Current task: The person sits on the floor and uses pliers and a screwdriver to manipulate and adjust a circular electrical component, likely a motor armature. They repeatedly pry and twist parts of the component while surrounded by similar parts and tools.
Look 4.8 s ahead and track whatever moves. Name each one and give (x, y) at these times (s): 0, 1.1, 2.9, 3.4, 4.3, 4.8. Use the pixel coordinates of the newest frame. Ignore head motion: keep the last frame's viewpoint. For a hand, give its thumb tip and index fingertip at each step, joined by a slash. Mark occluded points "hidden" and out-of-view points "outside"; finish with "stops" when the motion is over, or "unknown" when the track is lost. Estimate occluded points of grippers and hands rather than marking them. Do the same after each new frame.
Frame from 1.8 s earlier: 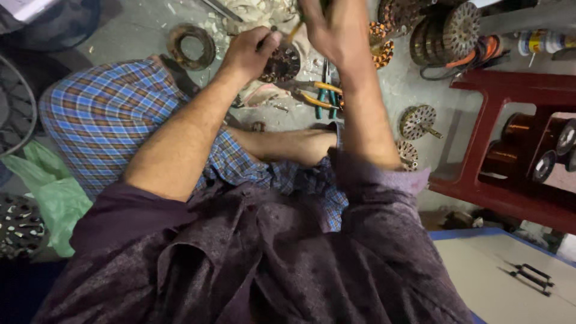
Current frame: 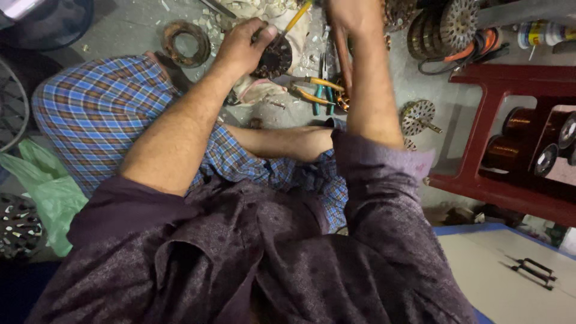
green-handled screwdriver with yellow shaft: (306, 9) (336, 56) hidden (335, 57) (327, 39) (320, 23)
left hand: (273, 31)/(265, 30) (276, 35)/(265, 41) (271, 40)/(262, 47) (276, 42)/(270, 42) (275, 39)/(269, 42) (275, 36)/(267, 39)
right hand: outside (353, 47)/(364, 40) unknown

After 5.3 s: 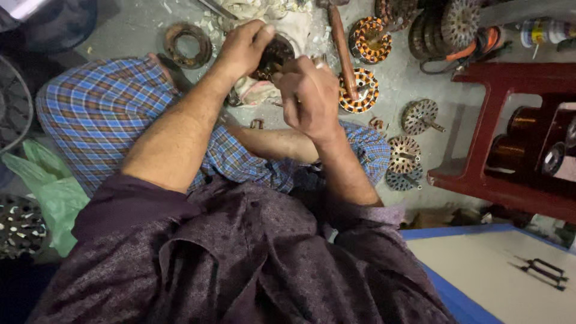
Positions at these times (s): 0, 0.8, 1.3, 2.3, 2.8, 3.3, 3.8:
dark round motor stator with shaft: (273, 56) (273, 61) (272, 59) (274, 61) (275, 62) (275, 67) (272, 59)
green-handled screwdriver with yellow shaft: (286, 70) (331, 48) (318, 14) (330, 58) (323, 25) (328, 51) (333, 78)
left hand: (272, 27)/(267, 29) (272, 34)/(266, 37) (273, 32)/(267, 35) (274, 35)/(268, 39) (275, 36)/(267, 41) (274, 40)/(267, 42) (266, 29)/(263, 34)
right hand: (293, 79)/(291, 79) (350, 31)/(364, 23) outside (347, 48)/(359, 44) (340, 6)/outside unknown

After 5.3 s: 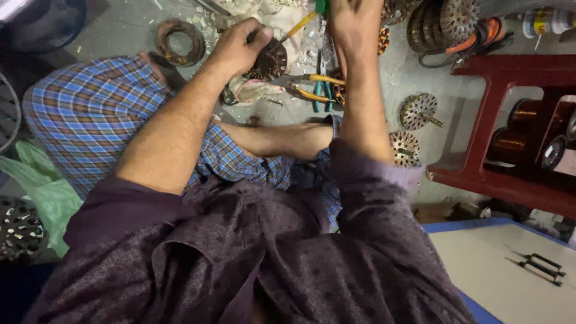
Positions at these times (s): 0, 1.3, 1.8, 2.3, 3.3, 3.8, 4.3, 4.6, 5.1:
dark round motor stator with shaft: (268, 59) (266, 61) (268, 61) (269, 55) (271, 60) (270, 64) stops
green-handled screwdriver with yellow shaft: hidden (340, 72) (321, 52) outside (329, 56) (313, 43) (298, 30) (308, 42) (325, 62)

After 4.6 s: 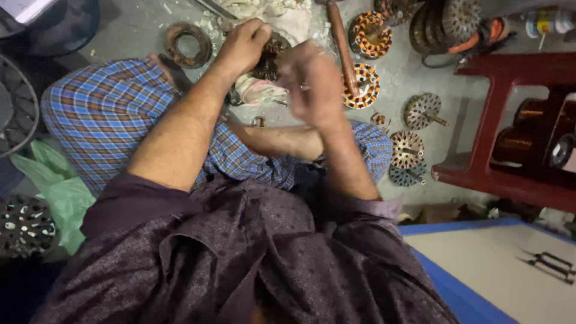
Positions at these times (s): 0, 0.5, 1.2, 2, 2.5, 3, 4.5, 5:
green-handled screwdriver with yellow shaft: (310, 35) (326, 56) (315, 22) (336, 64) (331, 51) (329, 18) hidden (318, 19)
right hand: (291, 72)/(291, 66) (344, 47)/(359, 35) outside (359, 59)/(383, 47) (350, 37)/(364, 32) outside unknown

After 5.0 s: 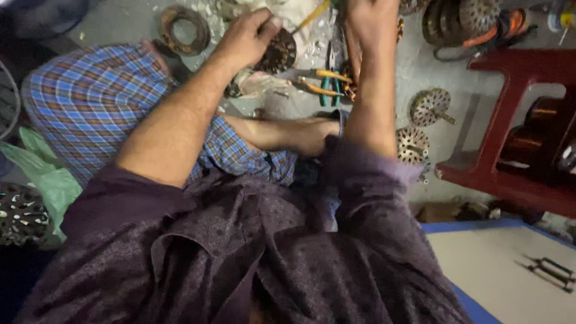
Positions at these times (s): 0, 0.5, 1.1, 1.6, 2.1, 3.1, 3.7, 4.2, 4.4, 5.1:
dark round motor stator with shaft: (276, 51) (276, 50) (275, 52) (278, 51) (282, 48) (277, 53) (264, 57) (258, 69) (264, 74) (265, 76)
green-handled screwdriver with yellow shaft: (324, 6) (336, 26) (352, 56) (338, 29) outside (345, 67) (364, 85) (360, 88) (357, 84) (357, 67)
left hand: (279, 23)/(270, 25) (279, 20)/(269, 23) (275, 22)/(271, 28) (282, 23)/(274, 26) (282, 25)/(276, 25) (284, 30)/(273, 28) (271, 51)/(275, 44) (259, 28)/(254, 20) (274, 47)/(269, 33) (278, 46)/(270, 44)

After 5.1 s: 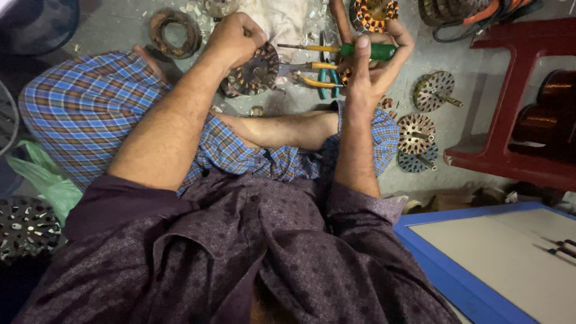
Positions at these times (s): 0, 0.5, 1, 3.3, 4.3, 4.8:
dark round motor stator with shaft: (255, 68) (254, 74) (258, 73) (268, 51) (268, 50) (257, 30)
green-handled screwdriver with yellow shaft: (341, 50) (342, 48) (318, 47) (321, 4) (323, 58) (294, 73)
left hand: (264, 37)/(257, 36) (268, 44)/(265, 38) (273, 44)/(269, 37) (274, 33)/(275, 29) (282, 47)/(269, 35) (266, 28)/outside
right hand: (364, 38)/(391, 23) (364, 29)/(384, 16) (337, 24)/outside outside (332, 63)/(338, 52) (297, 93)/(296, 76)

